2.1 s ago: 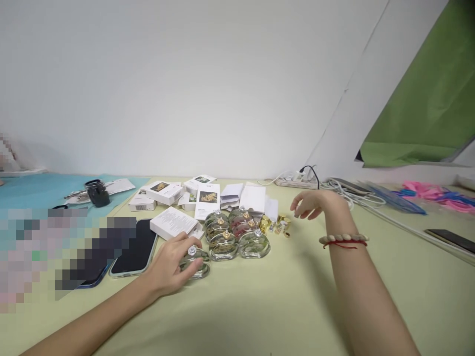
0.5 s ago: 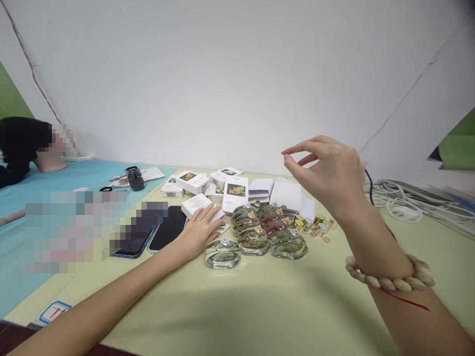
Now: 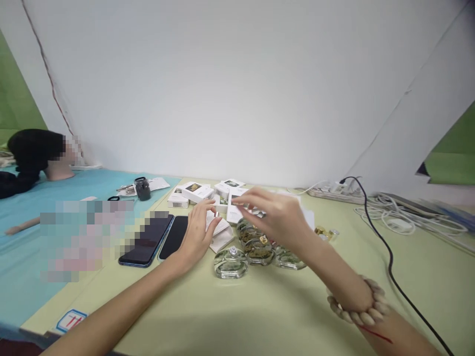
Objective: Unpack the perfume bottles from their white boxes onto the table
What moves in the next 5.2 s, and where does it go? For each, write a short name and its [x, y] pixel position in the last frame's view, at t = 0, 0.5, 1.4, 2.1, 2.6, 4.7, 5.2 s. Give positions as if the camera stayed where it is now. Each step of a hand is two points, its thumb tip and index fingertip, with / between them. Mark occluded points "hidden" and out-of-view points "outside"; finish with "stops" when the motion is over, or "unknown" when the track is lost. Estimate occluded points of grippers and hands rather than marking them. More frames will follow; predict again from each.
oval glass perfume bottle with silver neck: [231, 264] [231, 264] [234, 259] [278, 288] [348, 271] [325, 258] [325, 258]
left hand: [218, 218]/[218, 214] [222, 224]/[226, 216] [242, 271]/[240, 244] [277, 307]/[281, 265] [236, 287]/[249, 278] [250, 296]/[242, 301] [252, 297]/[243, 304]
right hand: [244, 207]/[235, 202] [229, 222]/[222, 215] [345, 250]/[339, 243] [288, 312]/[275, 270] [363, 281]/[353, 258] unknown

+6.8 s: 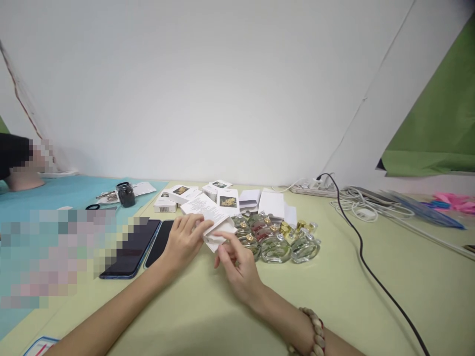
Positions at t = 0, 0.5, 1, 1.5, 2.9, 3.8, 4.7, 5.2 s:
white perfume box with green picture: [206, 215] [188, 218] [194, 221] [197, 223] [182, 189] [175, 190] stops
white cardboard box insert: hidden hidden [224, 235] [222, 254] [174, 292] [188, 267] [280, 195] [277, 195]
left hand: [198, 230]/[210, 224] [197, 231]/[198, 238] [204, 239]/[204, 249] [208, 240]/[218, 228] [174, 199]/[173, 191] [165, 198]/[148, 190] [213, 236]/[219, 233] [223, 252]/[233, 244]
right hand: [220, 250]/[213, 235] [222, 244]/[221, 227] [218, 247]/[217, 250] [213, 262]/[217, 278] [206, 307]/[215, 312] [222, 252]/[211, 241] [284, 207]/[288, 195] [273, 209]/[276, 200]

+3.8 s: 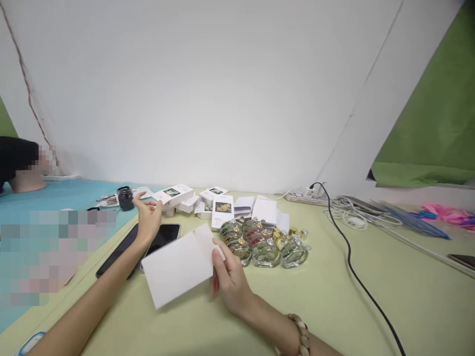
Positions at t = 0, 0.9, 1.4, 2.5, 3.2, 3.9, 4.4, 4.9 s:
oval glass perfume bottle with silver neck: [294, 254] [294, 254] [294, 254] [294, 254] [296, 255] [286, 243] [271, 223] [231, 253]
oval glass perfume bottle with gold neck: [239, 252] [239, 252] [239, 252] [238, 253] [231, 250] [229, 252] [219, 259] [206, 249]
white cardboard box insert: [182, 267] [273, 203] [270, 202] [268, 205] stops
left hand: [164, 202]/[148, 194] [207, 239]/[212, 236] [216, 255]/[226, 247] [228, 263]/[229, 247] [220, 261]/[220, 252] [227, 262]/[228, 251] [213, 263]/[217, 256] [198, 254]/[203, 243]
right hand: [214, 253]/[205, 243] [275, 214]/[280, 203] [265, 215]/[268, 207] [291, 225]/[293, 228] [298, 263]/[291, 247] [281, 253]/[279, 240] [266, 221]/[267, 212] [222, 265]/[224, 245]

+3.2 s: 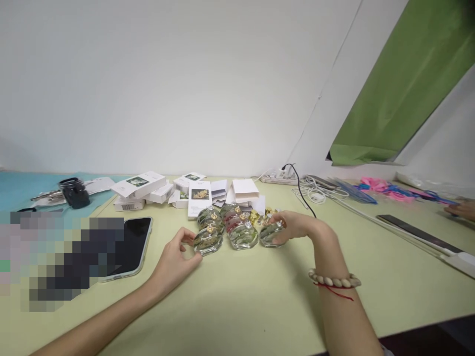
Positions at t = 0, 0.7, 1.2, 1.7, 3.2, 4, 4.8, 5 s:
oval glass perfume bottle with silver neck: [272, 233] [262, 223] [250, 206] [208, 242] [210, 233] stops
oval glass perfume bottle with gold neck: [208, 239] [206, 241] [195, 253] [179, 243] [187, 242] [192, 252] stops
small gold spray nozzle: hidden hidden hidden hidden [266, 209] [193, 237] [192, 240] [194, 241]
left hand: [197, 252]/[197, 242] [205, 251]/[205, 240] [188, 256]/[193, 248] [171, 249]/[177, 235] [201, 243]/[193, 237] [206, 253]/[196, 248] stops
right hand: [273, 240]/[267, 226] [258, 233]/[255, 220] [245, 205]/[245, 195] [199, 257]/[201, 234] [265, 208]/[263, 208] [197, 238]/[193, 234] [198, 247]/[194, 241] [198, 249]/[196, 243]

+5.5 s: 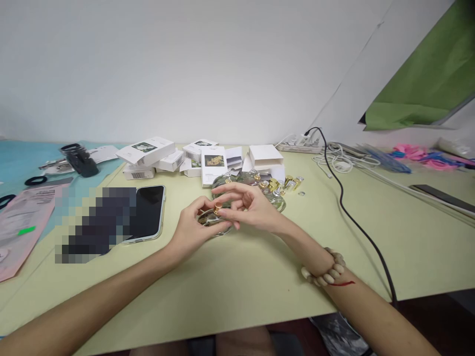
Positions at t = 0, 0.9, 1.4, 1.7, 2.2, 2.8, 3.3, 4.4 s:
gold perfume cap: hidden hidden hidden hidden hidden [294, 182] [297, 180] [219, 201]
left hand: [231, 222]/[216, 217] [230, 222]/[221, 212] [230, 222]/[223, 212] [231, 222]/[224, 213] [232, 223]/[229, 215] [218, 209]/[222, 205] [219, 209]/[225, 211] [222, 213]/[223, 206]
right hand: [222, 215]/[213, 195] [221, 221]/[210, 199] [222, 215]/[215, 207] [225, 209]/[219, 195] [305, 171]/[297, 165] [295, 183]/[292, 178] [296, 181]/[295, 175] [228, 194]/[218, 187]

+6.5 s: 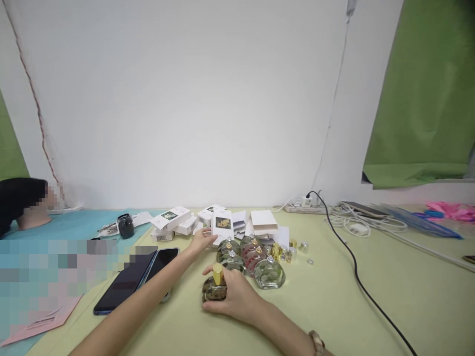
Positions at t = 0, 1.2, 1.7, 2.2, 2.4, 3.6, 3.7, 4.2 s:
oval glass perfume bottle with gold neck: [215, 290] [212, 295] [215, 297] [214, 290] [214, 287] [213, 274] stops
white perfume box with yellow flower picture: [222, 226] [192, 268] [188, 285] [184, 273] [179, 252] [187, 239] [186, 235] [186, 235]
gold perfume cap: [217, 273] [217, 275] [217, 276] [218, 274] [218, 273] [214, 256] stops
left hand: [221, 234]/[214, 231] [188, 241]/[204, 254] [197, 251]/[205, 259] [191, 266]/[195, 243] [186, 244]/[182, 233] [188, 252]/[175, 229] [186, 254]/[174, 230] [192, 271]/[200, 266]
right hand: [208, 312]/[206, 278] [207, 286]/[205, 271] [208, 291]/[211, 259] [206, 294]/[210, 256] [205, 299]/[206, 259] [236, 229]/[235, 234] [236, 228]/[236, 233] [236, 232]/[239, 236]

